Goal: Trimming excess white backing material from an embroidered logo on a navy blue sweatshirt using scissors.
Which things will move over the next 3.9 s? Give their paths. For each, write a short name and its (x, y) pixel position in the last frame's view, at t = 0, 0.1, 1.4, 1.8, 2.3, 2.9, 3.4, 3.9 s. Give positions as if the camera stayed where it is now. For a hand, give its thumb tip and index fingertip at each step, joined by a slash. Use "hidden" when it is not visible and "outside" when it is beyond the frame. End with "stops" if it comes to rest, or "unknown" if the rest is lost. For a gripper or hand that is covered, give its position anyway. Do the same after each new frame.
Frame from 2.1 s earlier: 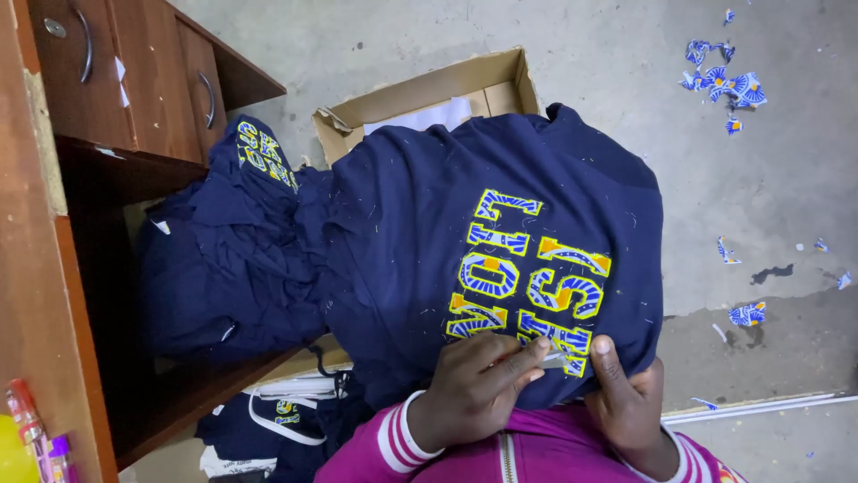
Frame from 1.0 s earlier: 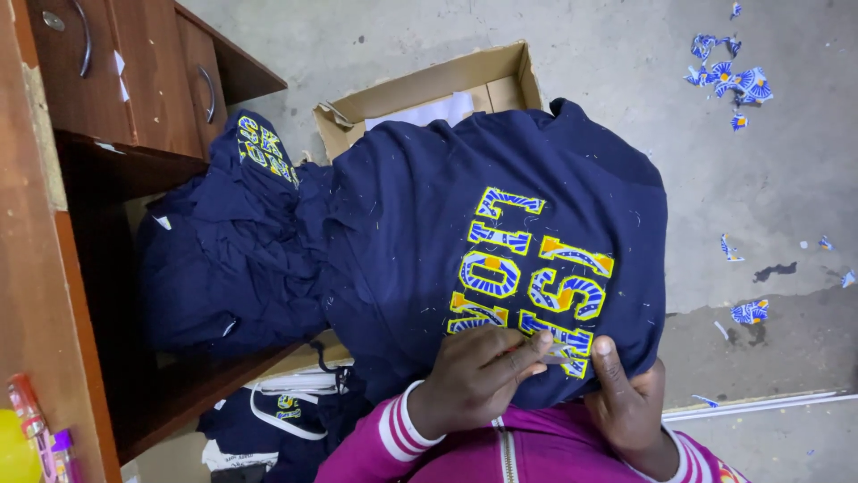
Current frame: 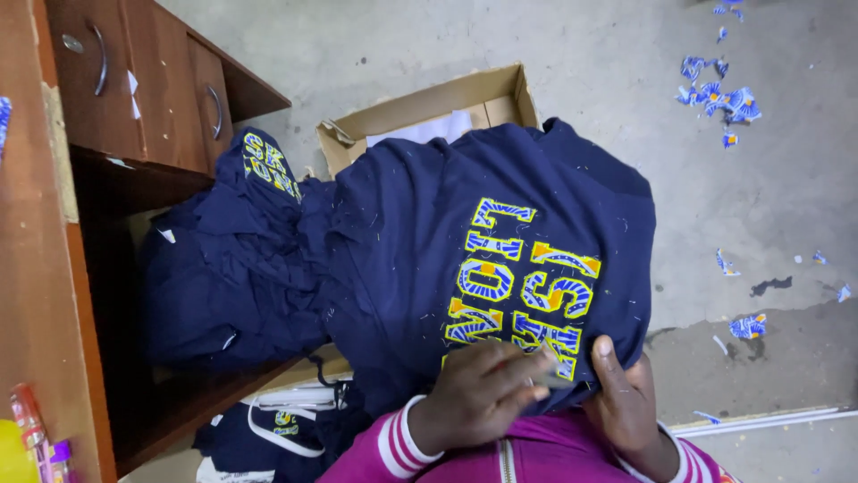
red and white thread snips: (550, 377) (546, 370) (528, 330) (532, 337) (536, 337) (534, 360) (543, 357) (543, 359)
left hand: (549, 393)/(549, 353) (565, 424)/(563, 361) (515, 339)/(521, 318) (519, 345)/(524, 327) (527, 345)/(531, 322) (526, 370)/(531, 344) (542, 371)/(541, 348) (541, 373)/(540, 347)
right hand: (596, 338)/(573, 306) (588, 334)/(567, 299) (545, 346)/(557, 300) (583, 327)/(584, 276) (577, 329)/(574, 276) (596, 337)/(599, 291) (585, 351)/(590, 300) (585, 352)/(589, 308)

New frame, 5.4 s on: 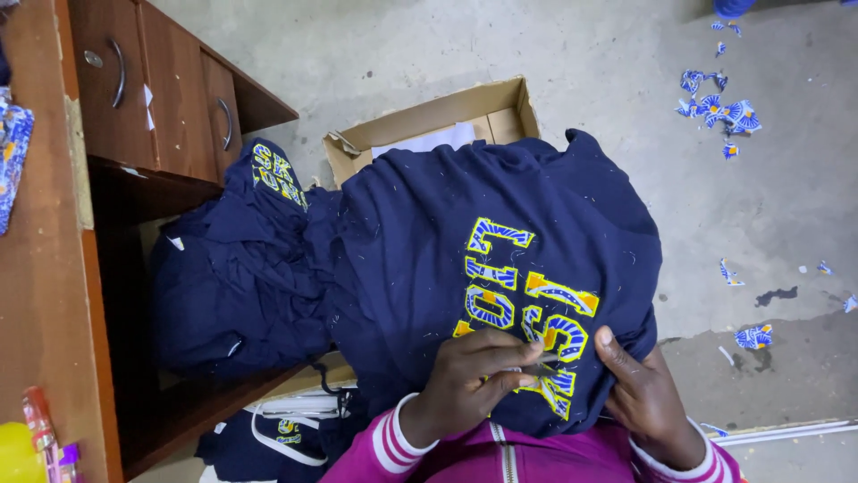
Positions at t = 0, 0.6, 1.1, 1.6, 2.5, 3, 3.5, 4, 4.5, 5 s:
navy sweatshirt with embroidered logo: (499, 279) (499, 281) (501, 277) (491, 280) (479, 273) (473, 269) (468, 278) (478, 282) (474, 272) (477, 273)
red and white thread snips: (536, 366) (548, 379) (538, 364) (528, 335) (528, 350) (473, 352) (432, 419) (419, 343) (438, 378) (452, 327)
left hand: (532, 372)/(539, 348) (529, 372)/(546, 366) (536, 376)/(537, 351) (522, 344)/(522, 324) (534, 378)/(540, 322) (452, 375)/(471, 350) (447, 424)/(481, 415) (438, 341)/(452, 337) (453, 369)/(450, 336) (442, 339)/(440, 310)
right hand: (603, 328)/(584, 286) (601, 330)/(589, 286) (586, 331)/(600, 298) (561, 354)/(560, 345) unknown

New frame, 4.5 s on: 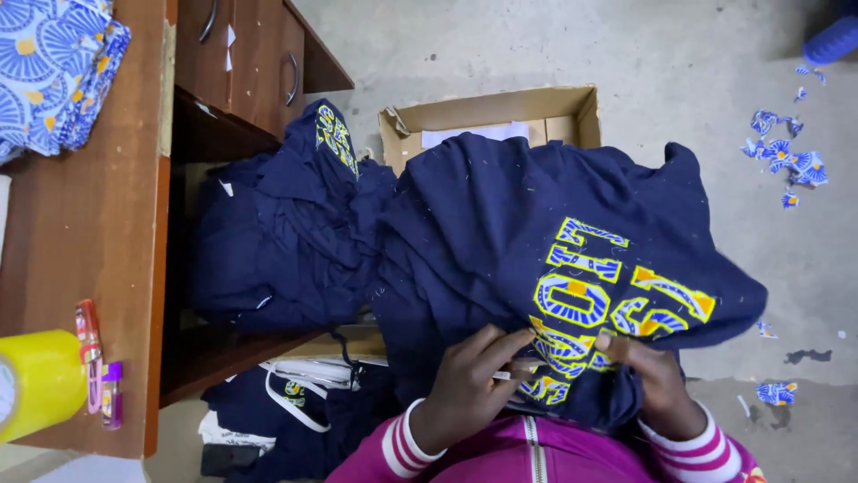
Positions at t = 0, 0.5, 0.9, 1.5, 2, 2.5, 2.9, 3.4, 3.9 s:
red and white thread snips: (513, 373) (538, 325) (541, 324) (541, 326) (541, 338) (545, 344) (563, 348) (570, 347) (564, 355)
left hand: (528, 367)/(533, 334) (520, 335)/(529, 306) (508, 333)/(534, 311) (513, 334)/(532, 312) (520, 350)/(533, 323) (527, 356)/(542, 328) (540, 358)/(553, 329) (535, 368)/(558, 338) (570, 372)/(573, 329)
right hand: (611, 362)/(602, 342) (619, 361)/(591, 298) (624, 358)/(598, 292) (622, 354)/(600, 294) (620, 346)/(602, 298) (608, 374)/(603, 358) (593, 392)/(593, 348) (598, 398)/(595, 351) (608, 409)/(578, 341)

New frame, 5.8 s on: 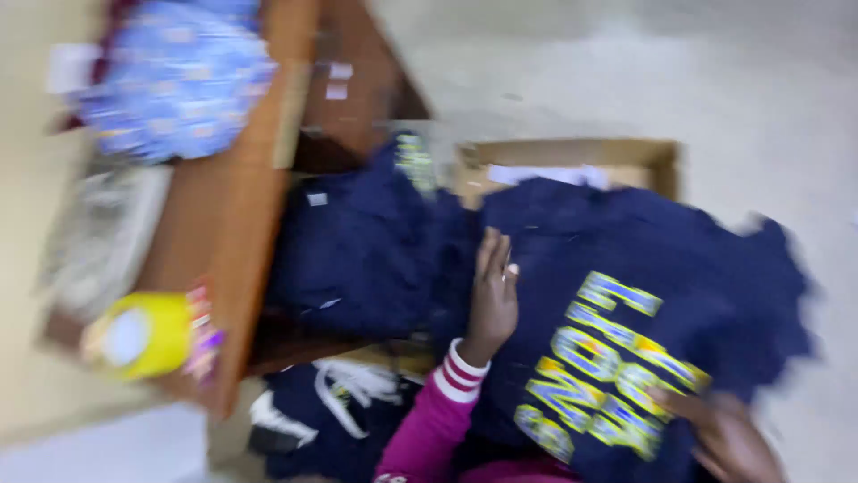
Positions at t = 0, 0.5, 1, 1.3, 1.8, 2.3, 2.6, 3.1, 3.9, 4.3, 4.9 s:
navy sweatshirt with embroidered logo: (623, 329) (575, 312) (611, 319) (572, 346) (579, 330) (601, 301) (550, 332) (587, 351) (583, 359) (566, 343) (548, 341)
red and white thread snips: (505, 266) (235, 240) (219, 257) stops
left hand: (515, 265)/(515, 238) (241, 247)/(220, 245) (586, 383)/(617, 359) (533, 362)/(575, 334) (588, 365)/(580, 371) (551, 339)/(578, 326) (506, 289)/(528, 285) (459, 276)/(491, 271) (558, 319)/(529, 230) (504, 260)/(503, 215) (475, 191)/(485, 163)
right hand: (627, 395)/(609, 384) (688, 378)/(676, 391) (669, 406)/(653, 332) (681, 372)/(664, 361) (750, 321)/(727, 289) (808, 332)/(779, 293) (761, 346)/(747, 329) (772, 297)/(784, 323) (622, 382)/(627, 354) (662, 346)/(694, 372) (611, 414)/(641, 428)

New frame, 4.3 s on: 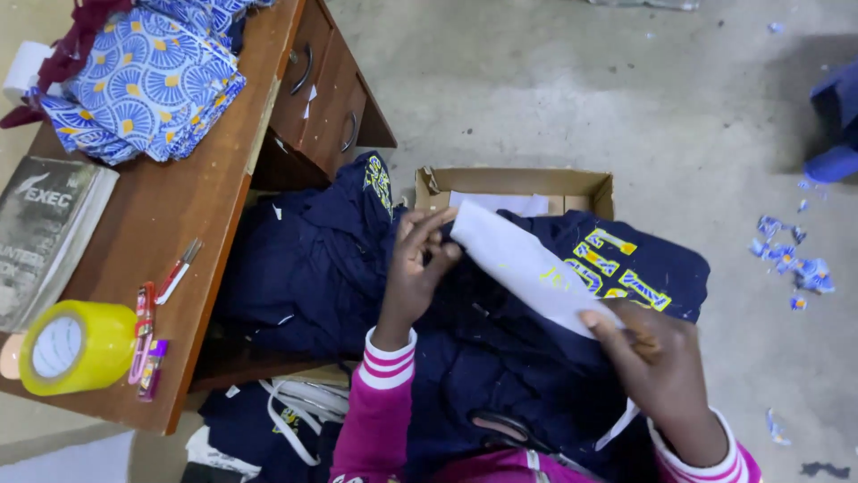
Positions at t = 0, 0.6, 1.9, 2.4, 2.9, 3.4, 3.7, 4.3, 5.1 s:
navy sweatshirt with embroidered logo: (516, 322) (501, 327) (474, 301) (486, 311) (474, 325) (489, 328) (498, 319) (487, 326) (485, 315)
large black-handled scissors: (526, 437) (526, 437) (526, 437) (526, 437) (542, 440) (566, 459) (497, 447) (427, 471) (482, 414)
left hand: (462, 255)/(460, 217) (436, 196)/(444, 175) (498, 354)/(509, 329) (188, 395)/(210, 391) (507, 443)/(507, 434) (536, 436)/(527, 443) (448, 469)/(458, 431) outside outside/(472, 477)
right hand: (591, 317)/(617, 337) (557, 392)/(583, 403) (521, 318)/(530, 276) (493, 261)/(506, 271) (535, 309)/(544, 324) (539, 306)/(525, 301) (570, 302)/(556, 284) (533, 294)/(542, 324) (536, 299)/(544, 290)

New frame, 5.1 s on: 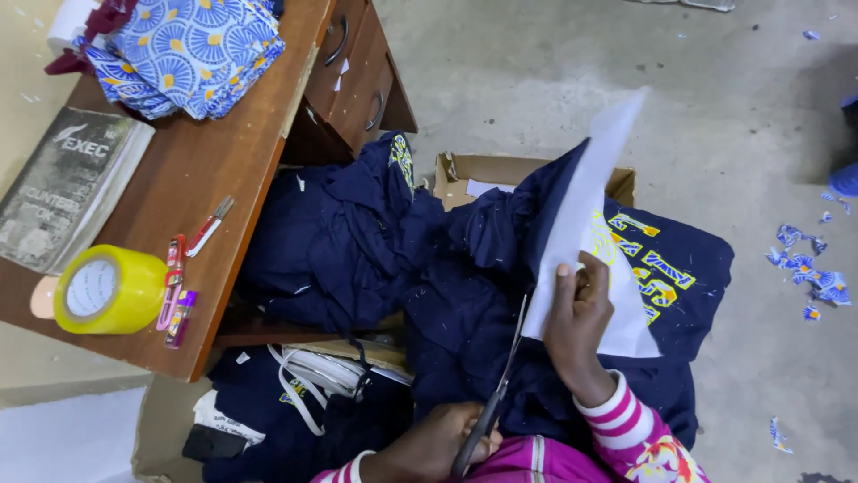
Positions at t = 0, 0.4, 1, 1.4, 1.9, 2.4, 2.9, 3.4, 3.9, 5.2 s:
navy sweatshirt with embroidered logo: (516, 282) (518, 283) (519, 269) (522, 276) (532, 273) (527, 271) (529, 281) (559, 248) (566, 229) (540, 314)
large black-handled scissors: (500, 385) (509, 374) (518, 342) (518, 301) (522, 256) (521, 243) (504, 189) (482, 113) (510, 103) (411, 243)
white backing offcut strip: hidden hidden hidden hidden hidden hidden hidden (646, 165) (603, 216) hidden
left hand: (491, 446)/(494, 437) (515, 413)/(507, 414) (534, 385)/(523, 393) (531, 351)/(528, 361) (534, 299)/(536, 303) (535, 280)/(520, 280) (507, 236)/(503, 231) (527, 146)/(518, 141) (537, 146)/(524, 135) (454, 277)/(446, 237)
right hand: (570, 267)/(577, 260) (552, 284)/(561, 275) (550, 301)/(558, 283) (554, 308)/(548, 313) (566, 315)/(553, 319) (555, 316)/(556, 334) (547, 323)/(562, 343) (647, 224)/(643, 207) (615, 190)/(618, 186) (515, 329)/(522, 303)

